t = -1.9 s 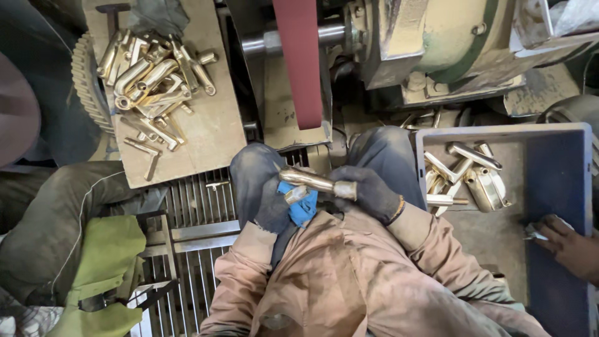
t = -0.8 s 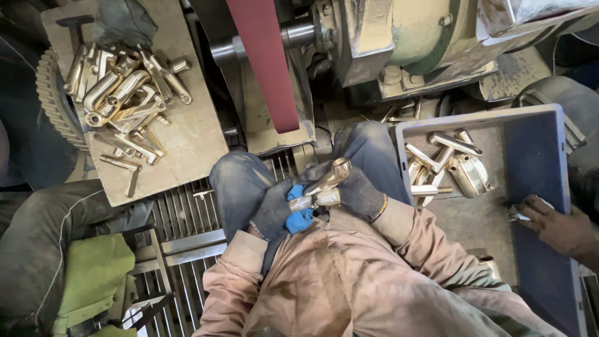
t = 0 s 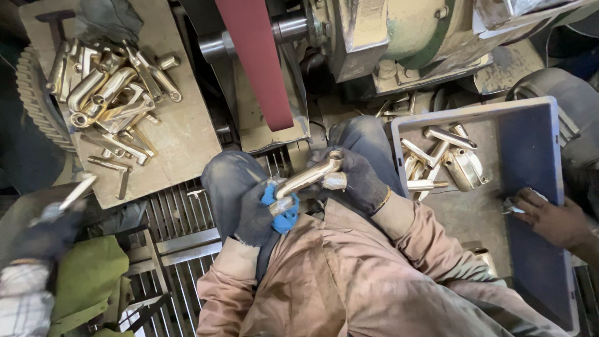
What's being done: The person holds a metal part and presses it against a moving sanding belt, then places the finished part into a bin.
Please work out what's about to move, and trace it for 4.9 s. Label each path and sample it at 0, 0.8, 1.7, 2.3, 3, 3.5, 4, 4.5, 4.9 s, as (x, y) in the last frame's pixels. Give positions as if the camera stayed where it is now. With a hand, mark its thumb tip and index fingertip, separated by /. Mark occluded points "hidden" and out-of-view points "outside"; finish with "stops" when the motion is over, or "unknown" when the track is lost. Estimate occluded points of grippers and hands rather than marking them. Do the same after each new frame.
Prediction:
curved brass door handle: (309, 176) (293, 167) (274, 136) (271, 135) (279, 135) (286, 131) (286, 134) (289, 139) (326, 153)
blue cloth: (282, 208) (264, 198) (250, 164) (250, 164) (257, 165) (262, 162) (266, 164) (267, 174) (285, 205)
left hand: (290, 202)/(290, 183) (272, 191)/(267, 172) (251, 146)/(249, 136) (241, 133)/(242, 143) (246, 141)/(253, 139) (248, 136)/(257, 137) (260, 138)/(264, 136) (267, 163)/(264, 145) (296, 202)/(292, 177)
right hand: (333, 161)/(323, 155) (318, 171)/(312, 141) (296, 139)/(292, 116) (293, 135)/(291, 135) (300, 136)/(301, 122) (306, 135)/(305, 116) (305, 129)/(305, 131) (316, 138)/(312, 119) (336, 153)/(317, 148)

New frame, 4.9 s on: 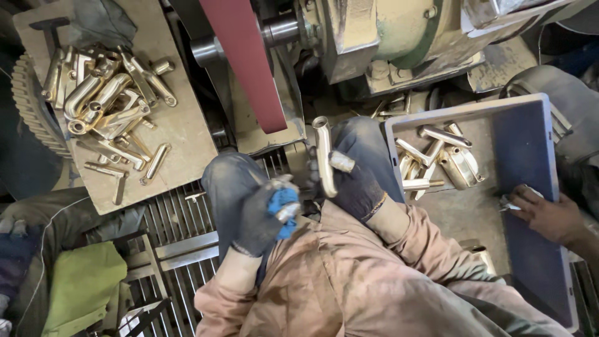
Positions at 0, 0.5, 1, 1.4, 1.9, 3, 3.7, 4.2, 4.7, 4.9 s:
curved brass door handle: (324, 157) (328, 160) (324, 168) (308, 197) (306, 172) (289, 137) (293, 134) (292, 133) (293, 134) (286, 135)
blue cloth: (284, 210) (236, 200) (225, 205) (269, 186) (262, 185) (267, 158) (258, 154) (269, 157) (258, 154) (262, 156)
left hand: (294, 206)/(290, 181) (262, 214)/(221, 181) (239, 210)/(217, 193) (281, 198)/(277, 176) (278, 186)/(273, 166) (272, 143)/(275, 139) (266, 146)/(262, 132) (273, 142)/(276, 138) (265, 144)/(262, 133) (265, 143)/(268, 138)
right hand: (334, 157)/(314, 152) (344, 159)/(316, 162) (338, 158)/(312, 173) (312, 184)/(303, 205) (322, 182)/(318, 157) (318, 129)/(311, 132) (309, 140)/(303, 122) (320, 123)/(307, 119) (305, 133)/(303, 117) (303, 128)/(302, 128)

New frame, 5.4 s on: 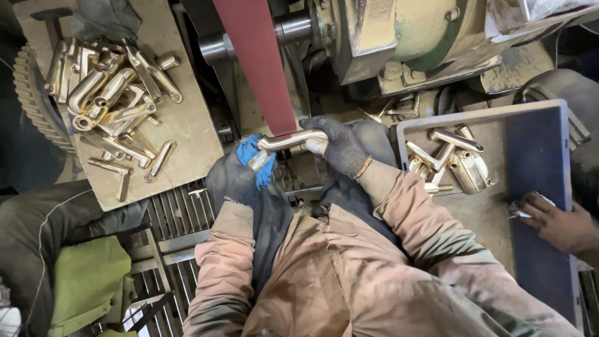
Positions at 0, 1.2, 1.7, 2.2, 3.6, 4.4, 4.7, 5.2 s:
curved brass door handle: (292, 140) (294, 142) (298, 143) (304, 156) (318, 172) (439, 154) (463, 172) (467, 173)
blue cloth: (256, 161) (260, 162) (264, 163) (271, 168) (281, 178) (285, 175) stops
left hand: (263, 153)/(260, 139) (267, 153)/(264, 140) (271, 150)/(271, 141) (273, 151)/(276, 146) (286, 161)/(289, 153) (293, 174)/(295, 162) stops
right hand: (309, 143)/(307, 130) (308, 145)/(304, 134) (310, 146)/(307, 131) (316, 169)/(312, 148) (330, 189)/(325, 164) (446, 173)/(444, 160) (464, 188)/(470, 176) (461, 192)/(477, 178)

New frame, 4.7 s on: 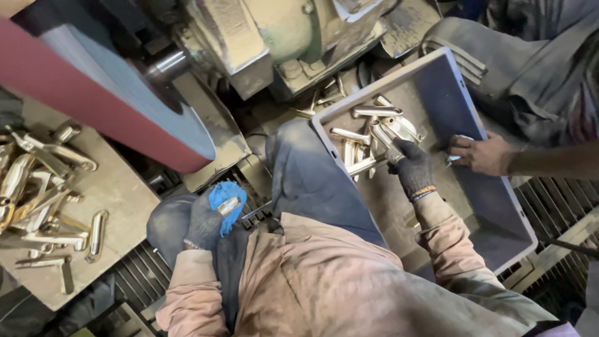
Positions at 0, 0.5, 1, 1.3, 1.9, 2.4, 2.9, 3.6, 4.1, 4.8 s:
curved brass door handle: (384, 139) (390, 138) (388, 146) (377, 149) (368, 152) stops
straight brass lever handle: (97, 234) (97, 234) (97, 234) (97, 234) (97, 234) (97, 234) (97, 234) (97, 234) (93, 227) (118, 222)
blue cloth: (226, 203) (229, 203) (228, 203) (228, 203) (201, 214) (132, 248) (106, 250) (114, 260) (88, 234) (116, 224)
left hand: (234, 199)/(232, 186) (237, 200)/(234, 186) (236, 200)/(234, 187) (235, 200)/(232, 186) (206, 209)/(199, 199) (137, 238)/(123, 231) (116, 241)/(102, 245) (122, 249)/(109, 250) (100, 230)/(81, 228) (129, 223)/(106, 220)
right hand: (389, 153)/(393, 140) (392, 156)/(400, 138) (394, 151)/(397, 138) (382, 145)/(383, 133) (276, 166)/(272, 152) (276, 162)/(272, 147) stops

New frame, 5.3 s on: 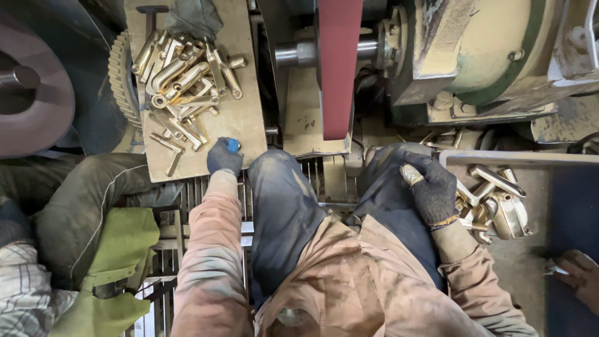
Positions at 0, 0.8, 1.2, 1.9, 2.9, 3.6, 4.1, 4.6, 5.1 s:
straight brass lever handle: (235, 145) (229, 159) (329, 186) (379, 190) (361, 209) (354, 207) (344, 189) (327, 147) (326, 145)
blue cloth: (232, 146) (216, 168) (311, 192) (325, 192) (325, 202) (318, 207) (310, 197) (297, 163) (297, 160)
left hand: (240, 152)/(232, 143) (228, 163)/(219, 149) (323, 191)/(325, 186) (336, 195)/(339, 189) (337, 205)/(341, 188) (335, 215)/(337, 196) (322, 199)/(322, 181) (308, 158)/(304, 145) (303, 144)/(302, 136)
right hand: (403, 169)/(407, 155) (402, 172)/(406, 157) (352, 212)/(351, 183) (381, 205)/(367, 194) (375, 194)/(361, 206) (377, 189)/(359, 188) (368, 194)/(366, 171) (349, 152)/(350, 131) (344, 145)/(341, 134)

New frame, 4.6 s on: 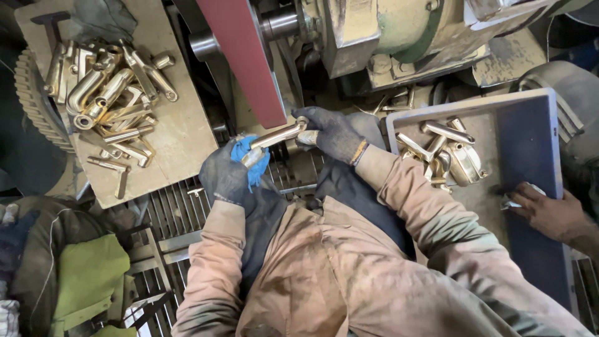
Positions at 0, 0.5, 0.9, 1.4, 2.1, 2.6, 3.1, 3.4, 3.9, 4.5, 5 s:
straight brass lever handle: (278, 136) (278, 132) (276, 131) (279, 134) (274, 132) (273, 132) (267, 132) (273, 131) (276, 132) (281, 144) (292, 153)
blue cloth: (250, 159) (250, 155) (249, 154) (254, 157) (247, 156) (252, 160) (252, 159) (251, 159) (256, 159) (257, 172) (267, 181)
left hand: (259, 151)/(253, 139) (252, 137)/(250, 130) (250, 137)/(252, 132) (251, 135)/(256, 136) (247, 140)/(248, 132) (243, 131)/(251, 137) (240, 129)/(252, 137) (245, 138)/(255, 138) (247, 133)/(255, 134) (255, 154)/(260, 152) (268, 171)/(270, 157)
right hand: (300, 137)/(297, 114) (294, 130)/(289, 119) (294, 128)/(290, 117) (298, 126)/(294, 128) (293, 130)/(287, 118) (290, 128)/(286, 127) (285, 127)/(285, 129) (293, 131)/(290, 126) (295, 127)/(293, 128) (305, 142)/(300, 125) (314, 150)/(307, 128)

